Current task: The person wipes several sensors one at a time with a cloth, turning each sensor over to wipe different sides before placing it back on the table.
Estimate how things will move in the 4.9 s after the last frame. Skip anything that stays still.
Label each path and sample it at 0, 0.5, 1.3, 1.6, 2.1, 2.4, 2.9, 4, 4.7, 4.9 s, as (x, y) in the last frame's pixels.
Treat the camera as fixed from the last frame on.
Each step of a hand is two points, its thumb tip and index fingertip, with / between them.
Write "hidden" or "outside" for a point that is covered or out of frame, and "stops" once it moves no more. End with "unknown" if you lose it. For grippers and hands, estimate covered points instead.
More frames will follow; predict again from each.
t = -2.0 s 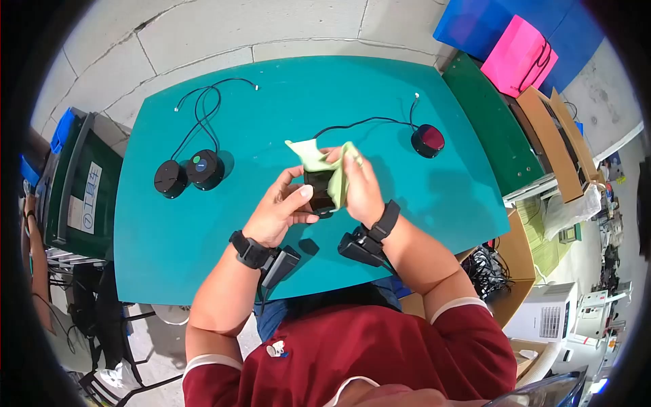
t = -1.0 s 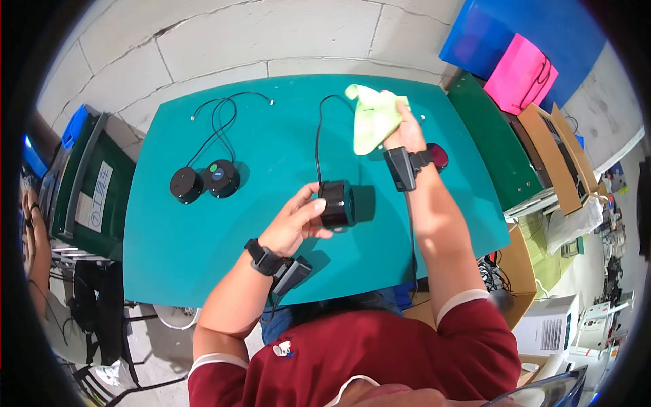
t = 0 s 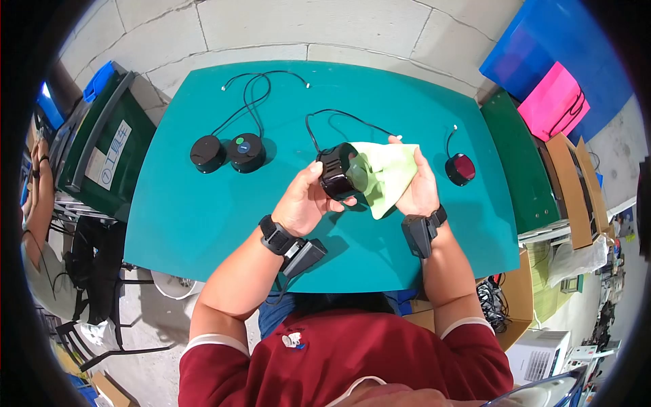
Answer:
light green cloth: (384, 174) (382, 171) (380, 167) (395, 191) (363, 194) (354, 182) (342, 180) (364, 202) (361, 209) (372, 197)
black round sensor with blue label: (342, 172) (346, 176) (337, 170) (335, 164) (358, 190) hidden hidden hidden (357, 210) (366, 211)
left hand: (318, 159)/(349, 162) (319, 164)/(352, 166) (312, 157)/(344, 157) (320, 161)/(325, 157) (351, 186)/(357, 179) (356, 190)/(358, 171) (341, 177)/(351, 167) (358, 195)/(360, 176) (356, 192)/(369, 190) (356, 189)/(369, 192)
right hand: (418, 147)/(389, 138) (408, 155)/(391, 143) (416, 151)/(407, 144) (430, 148)/(416, 148) (392, 184)/(378, 185) (357, 194)/(356, 168) (361, 197)/(358, 159) (361, 210)/(363, 186) (375, 201)/(365, 193) (386, 179)/(368, 183)

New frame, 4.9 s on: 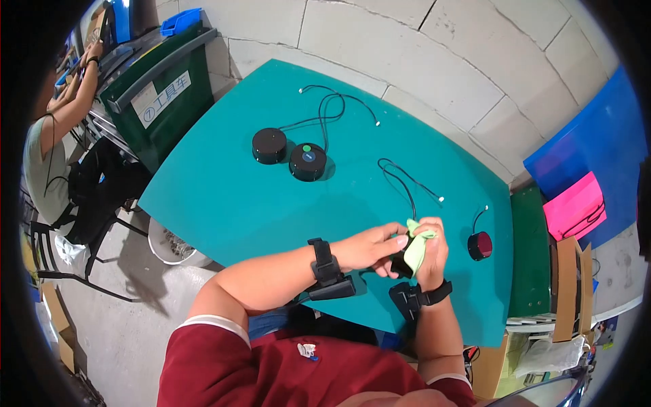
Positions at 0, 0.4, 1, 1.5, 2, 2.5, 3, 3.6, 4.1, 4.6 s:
light green cloth: (416, 246) (400, 242) (382, 170) (357, 178) (339, 182) (457, 187) (522, 251) (476, 246) (495, 226) (487, 243)
black round sensor with blue label: (403, 256) (395, 230) (378, 163) (357, 180) (336, 183) (342, 180) stops
left hand: (406, 235)/(410, 241) (394, 208)/(400, 224) (401, 299)/(413, 282) (398, 305)/(413, 283) (400, 299)/(412, 281) (408, 243)/(413, 239) (401, 229)/(405, 232) (400, 230)/(405, 231) (401, 236)/(406, 237) (400, 236)/(405, 235)
right hand: (434, 235)/(415, 233) (390, 249)/(410, 209) (371, 171)/(385, 141) (355, 190)/(356, 159) (335, 184)/(339, 162) (494, 186)/(474, 172) (548, 250)/(539, 235) (494, 233)/(496, 229) (517, 220)/(518, 223) (516, 227)/(515, 227)

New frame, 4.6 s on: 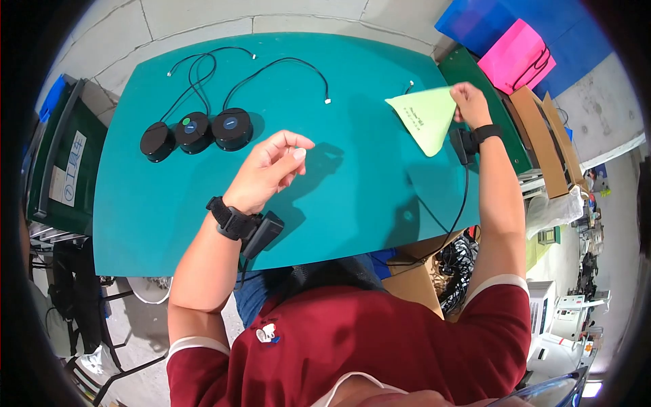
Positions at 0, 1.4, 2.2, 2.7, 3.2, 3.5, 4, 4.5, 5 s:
light green cloth: (426, 117) (317, 146) (324, 141) (326, 148) (324, 156) (306, 158) (297, 145) (306, 136) (326, 140)
small black sensor with dark red top: hidden (318, 160) (312, 153) (318, 157) (316, 172) (307, 180) (292, 169) (302, 156) (317, 145)
left hand: (302, 151)/(310, 148) (308, 152)/(319, 149) (327, 186)/(306, 132) (325, 177)/(318, 146) (305, 147)/(322, 165) (295, 150)/(323, 150) (277, 136)/(315, 142) (283, 135)/(312, 131) (296, 140)/(310, 133)
right hand: (451, 89)/(450, 90) (318, 169)/(321, 133) (337, 159)/(327, 141) (330, 165)/(327, 144) (314, 188)/(319, 153) (304, 203)/(307, 155) (310, 186)/(299, 142) (317, 167)/(308, 126) (327, 155)/(328, 110)

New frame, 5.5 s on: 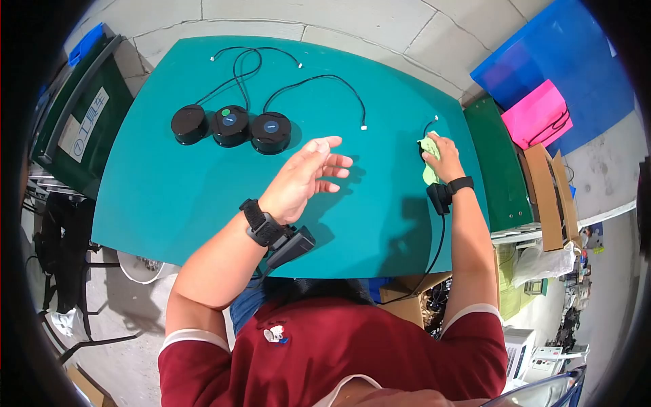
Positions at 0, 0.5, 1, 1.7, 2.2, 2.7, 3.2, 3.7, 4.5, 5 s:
light green cloth: (430, 159) (445, 149) (428, 153) (269, 127) (274, 129) (267, 126) (261, 145) (263, 143) (353, 124) (374, 167)
black round sensor with blue label: (271, 133) (271, 133) (271, 133) (271, 133) (271, 133) (271, 133) hidden hidden (368, 110) (364, 178)
left hand: (323, 142)/(339, 142) (333, 149)/(349, 154) (338, 156)/(352, 157) (361, 231)/(381, 213) (364, 233)/(382, 215) (364, 230)/(382, 211) (365, 230)/(382, 211) (367, 234)/(383, 213) (335, 161)/(350, 152) (349, 170)/(354, 166)
right hand: (425, 157)/(429, 134) (465, 137)/(454, 140) (451, 123)/(426, 118) (287, 76)/(272, 95) (283, 140)/(285, 106) (273, 134)/(277, 130) (272, 119)/(267, 105) (266, 147)/(269, 111) (390, 102)/(377, 82) (363, 185)/(369, 160)

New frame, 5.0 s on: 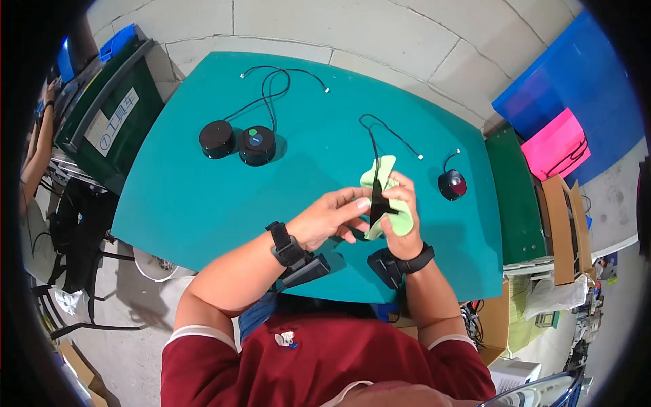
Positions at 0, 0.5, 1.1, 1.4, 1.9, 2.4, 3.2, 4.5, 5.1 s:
light green cloth: (390, 198) (385, 203) (381, 200) (381, 204) (381, 207) (373, 202) (373, 211) (427, 146) (437, 176)
black round sensor with blue label: (380, 208) (376, 213) (373, 210) (372, 211) (373, 211) (361, 197) hidden hidden (428, 175)
left hand: (366, 200)/(371, 196) (373, 227)/(373, 198) (374, 235)/(367, 195) (377, 234)/(365, 197) (375, 229)/(369, 198) (363, 205)/(365, 189) (372, 223)/(375, 199) (363, 202)/(372, 189) (362, 202)/(372, 191)
right hand: (378, 216)/(386, 192) (389, 221)/(383, 202) (385, 216)/(380, 207) (384, 214)/(379, 207) (377, 218)/(377, 200) (387, 215)/(384, 175) (373, 228)/(377, 207) (429, 158)/(429, 135) (452, 179)/(451, 172)

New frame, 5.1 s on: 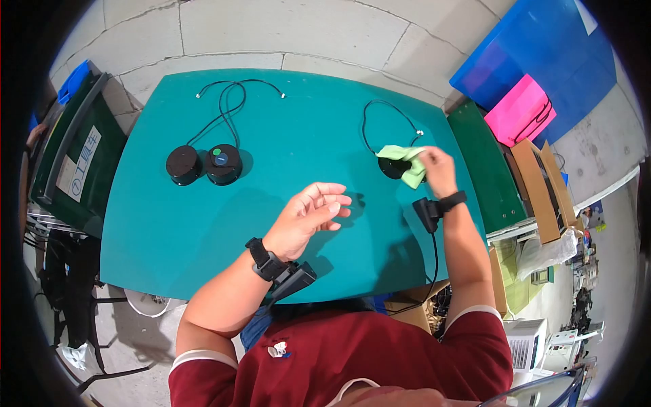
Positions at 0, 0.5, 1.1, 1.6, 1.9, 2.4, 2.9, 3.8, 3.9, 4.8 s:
light green cloth: (405, 162) (419, 169) (212, 158) (215, 186) (240, 142) (362, 181) (357, 194) (350, 198) (349, 199) (344, 204)
black round sensor with green sticker: (223, 164) (223, 164) (223, 164) (240, 147) (252, 136) (356, 180) (347, 193) hidden hidden hidden
left hand: (334, 203)/(342, 190) (343, 213)/(352, 196) (327, 242)/(357, 206) (307, 243)/(351, 202) (299, 224)/(341, 188) (332, 194)/(335, 180) (329, 193)/(342, 186) (336, 204)/(337, 184) (335, 204)/(336, 184) (347, 232)/(340, 181)
right hand: (420, 163)/(418, 155) (422, 151)/(409, 146) (215, 126)/(221, 137) (224, 189)/(205, 158) (245, 147)/(239, 114) (385, 179)/(365, 163) (367, 214)/(357, 192) (355, 219)/(348, 195) (355, 219)/(348, 195) (355, 207)/(349, 204)

